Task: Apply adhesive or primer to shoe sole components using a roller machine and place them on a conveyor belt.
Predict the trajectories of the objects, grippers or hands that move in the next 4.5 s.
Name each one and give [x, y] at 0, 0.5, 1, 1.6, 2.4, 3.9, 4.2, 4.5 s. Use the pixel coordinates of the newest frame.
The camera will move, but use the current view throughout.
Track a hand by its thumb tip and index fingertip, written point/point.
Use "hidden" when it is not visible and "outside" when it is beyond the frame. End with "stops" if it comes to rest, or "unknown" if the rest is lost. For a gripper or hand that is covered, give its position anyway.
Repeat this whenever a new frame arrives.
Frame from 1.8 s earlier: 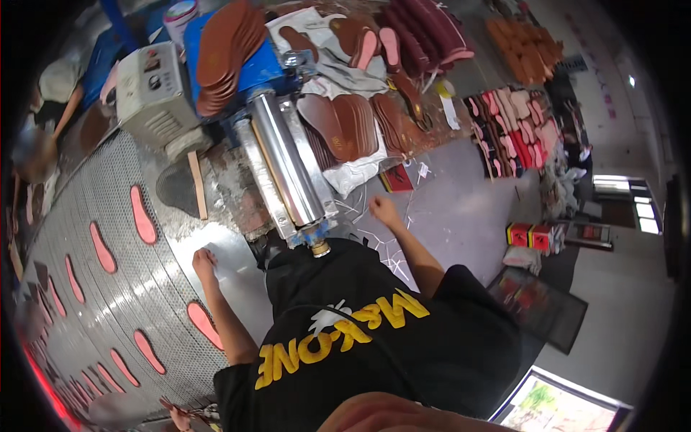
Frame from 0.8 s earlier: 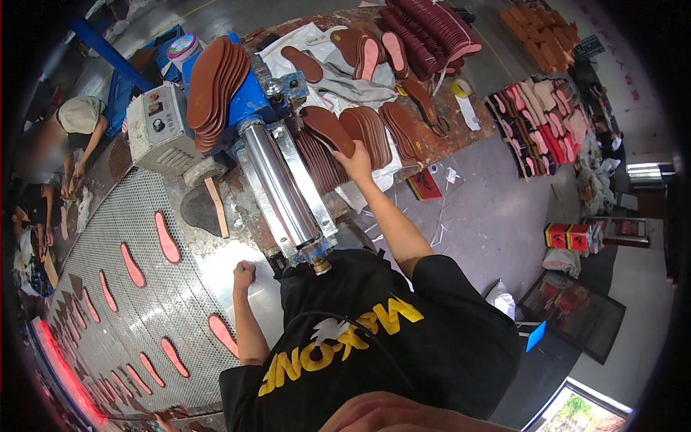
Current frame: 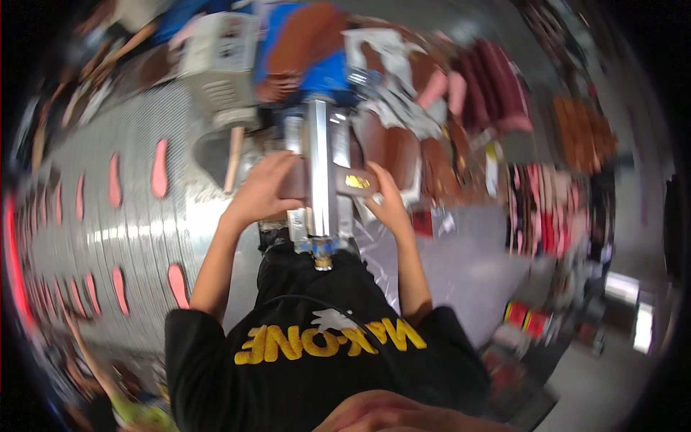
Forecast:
brown insole with pink underside: [335, 180] [264, 184] [227, 240] stops
left hand: [297, 200]/[296, 157] [254, 213]/[243, 182] [234, 251]/[229, 239] [238, 243]/[239, 239] [243, 247]/[247, 252] stops
right hand: [371, 191]/[372, 166] [371, 250]/[368, 246] [372, 248]/[368, 245] [372, 251]/[368, 250] [364, 246]/[364, 252] stops

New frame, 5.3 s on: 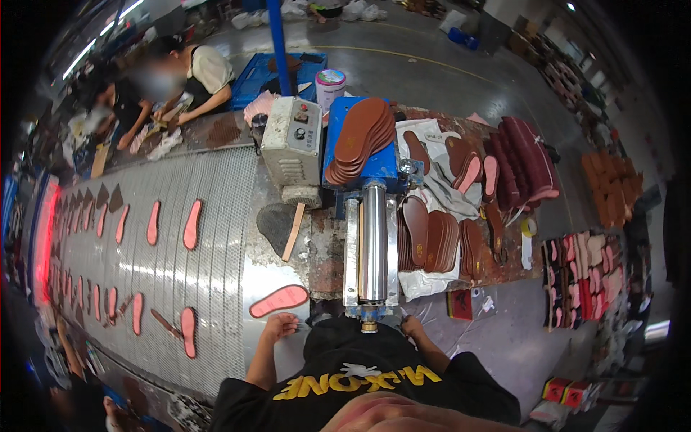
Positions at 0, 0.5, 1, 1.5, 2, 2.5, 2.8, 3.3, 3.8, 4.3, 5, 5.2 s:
brown insole with pink underside: [279, 300] [274, 296] [260, 304] [223, 336] [221, 333] [209, 335] stops
brown insole with pink underside: [358, 129] [358, 129] [358, 129] [358, 129] [358, 129] [367, 121] [416, 151] [390, 255] [304, 261] [246, 291] [213, 228] [213, 228]
left hand: [290, 317]/[293, 316] [275, 302]/[272, 288] [259, 317]/[253, 299] [233, 353]/[222, 344] [223, 345]/[218, 341] [283, 302]/[282, 304] [296, 307]/[294, 306] [339, 271]/[349, 231] [290, 284]/[291, 252] [228, 305]/[241, 297] [264, 286]/[267, 293] [287, 291]/[289, 297]
right hand: [402, 325]/[402, 327] [404, 319]/[404, 324] [407, 322]/[406, 325] [414, 324]/[409, 324] [422, 181]/[429, 163] [357, 142]/[374, 125] [461, 183]/[457, 173] [427, 245]/[422, 243] [420, 309]/[418, 311] [416, 312]/[415, 316] [429, 294]/[429, 300] [429, 257]/[436, 255]

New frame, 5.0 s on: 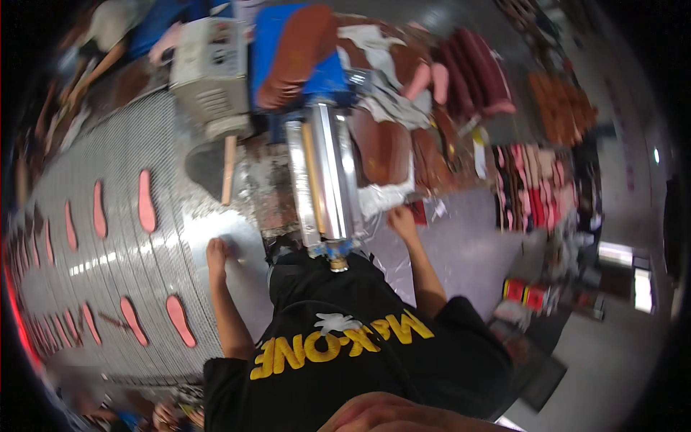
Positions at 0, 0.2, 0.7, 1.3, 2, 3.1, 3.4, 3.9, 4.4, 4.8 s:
brown insole with pink underside: [365, 143] [365, 143] [376, 143] [363, 174] [276, 197] [266, 166] [274, 165] [272, 158] [276, 157] [250, 199]
left hand: [217, 240]/[222, 247] [242, 237]/[245, 243] [249, 239]/[251, 241] [277, 205]/[272, 174] [253, 221]/[242, 198] [262, 162]/[252, 163] [271, 165]/[269, 168] [267, 152]/[271, 158] [274, 146]/[279, 150] [239, 192]/[248, 186]
right hand: [389, 210]/[390, 216] [386, 173]/[392, 171] [374, 169]/[392, 160] [388, 187]/[386, 159] [350, 243]/[351, 242] [357, 247]/[356, 246] [358, 249]/[357, 248] [361, 248]/[360, 246] stops

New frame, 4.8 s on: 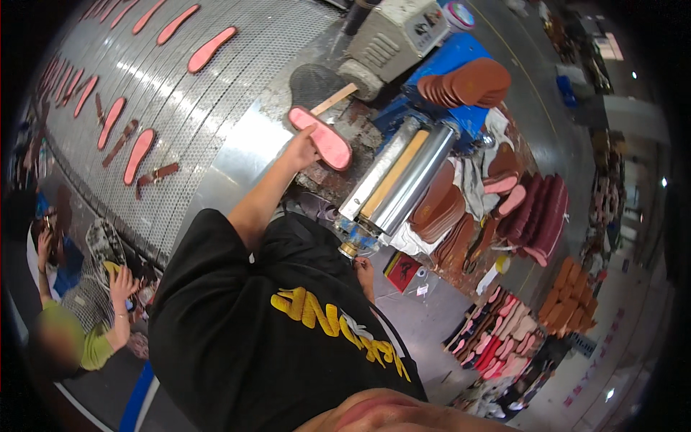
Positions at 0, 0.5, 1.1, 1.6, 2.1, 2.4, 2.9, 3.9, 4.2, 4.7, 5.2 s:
brown insole with pink underside: [321, 138] [185, 173] [179, 169] [187, 160] [187, 161] [171, 160] stops
brown insole with pink underside: [479, 81] [479, 81] [479, 81] [479, 81] [486, 81] [480, 79] [458, 209] [267, 148] [237, 142] [229, 51] [229, 51]
left hand: [314, 126]/[322, 130] [182, 173]/[191, 168] [176, 176]/[170, 177] [171, 171]/[162, 168] [187, 155]/[181, 150] [254, 153]/[253, 147] [326, 144]/[329, 135] [250, 154]/[264, 154] [206, 148]/[221, 147] [200, 94]/[211, 98] [276, 164]/[271, 169]
right hand: [355, 260]/[356, 257] [366, 250]/[365, 255] [363, 254]/[361, 257] [421, 281]/[420, 279] [463, 88]/[494, 92] [462, 94]/[488, 92] [486, 243]/[491, 232] [358, 255]/[355, 261] [365, 252]/[362, 257] [357, 258]/[353, 262] [434, 224]/[433, 228]

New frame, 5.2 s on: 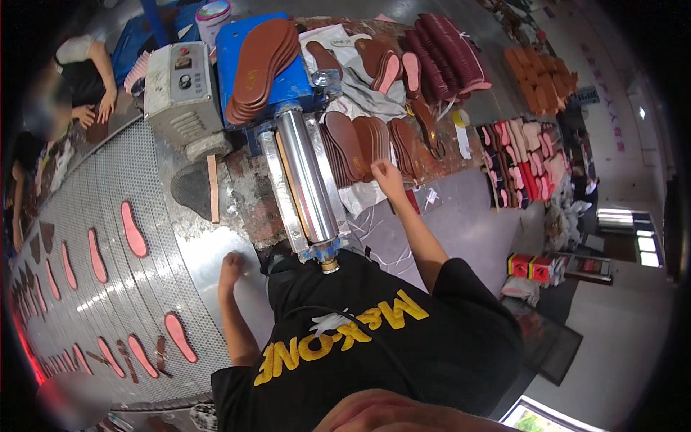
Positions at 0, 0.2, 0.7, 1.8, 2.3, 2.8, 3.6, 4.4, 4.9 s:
brown insole with pink underside: [345, 141] [345, 140] [366, 134] [251, 211] [222, 304] [203, 343] [208, 337] [199, 345] [199, 345]
brown insole with pink underside: [257, 60] [257, 60] [257, 60] [257, 60] [257, 60] [257, 60] [257, 60] [264, 53] [385, 146]
left hand: [238, 256]/[240, 261] [238, 256]/[239, 260] [241, 257]/[240, 258] [239, 234]/[224, 199] [236, 291]/[225, 271] [213, 330]/[213, 322] [207, 321]/[206, 328] [261, 256]/[255, 257] [250, 250]/[249, 252]
right hand: [372, 166]/[376, 167] [349, 165]/[366, 152] [365, 159]/[382, 145] [342, 242]/[342, 239] [349, 226]/[351, 225] [363, 223]/[364, 221] [374, 238]/[369, 238] [254, 86]/[259, 64] [421, 133]/[426, 129]

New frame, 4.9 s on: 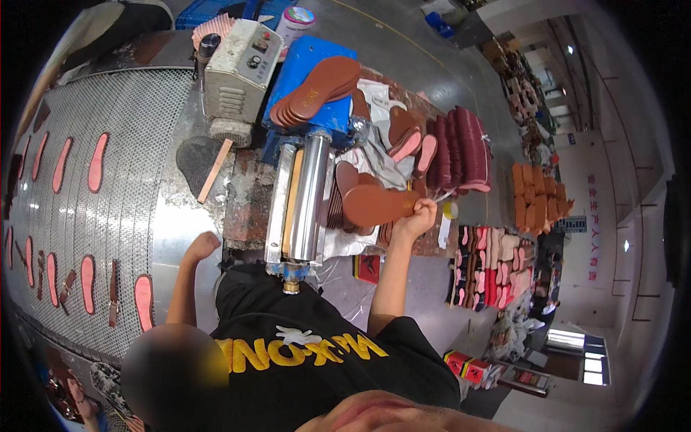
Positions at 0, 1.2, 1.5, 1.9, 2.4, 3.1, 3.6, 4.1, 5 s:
brown insole with pink underside: [382, 204] [183, 238] [152, 236] [139, 157] stops
brown insole with pink underside: [347, 179] [347, 179] [347, 179] [347, 179] [353, 189] [334, 202] [328, 202] [369, 222] [262, 185]
left hand: [219, 241]/[217, 243] [173, 247]/[186, 244] [141, 250]/[153, 243] [122, 215]/[131, 218] [211, 241]/[207, 244] [216, 227]/[215, 226] [235, 242]/[235, 241] [232, 219]/[235, 216] [240, 196]/[250, 158]
right hand: [418, 205]/[424, 203] [320, 281]/[317, 284] [329, 288]/[325, 290] [326, 296]/[321, 292] [354, 216]/[363, 212] [360, 228]/[364, 225] [322, 230]/[324, 233] [391, 244]/[393, 241] [336, 242]/[332, 241]

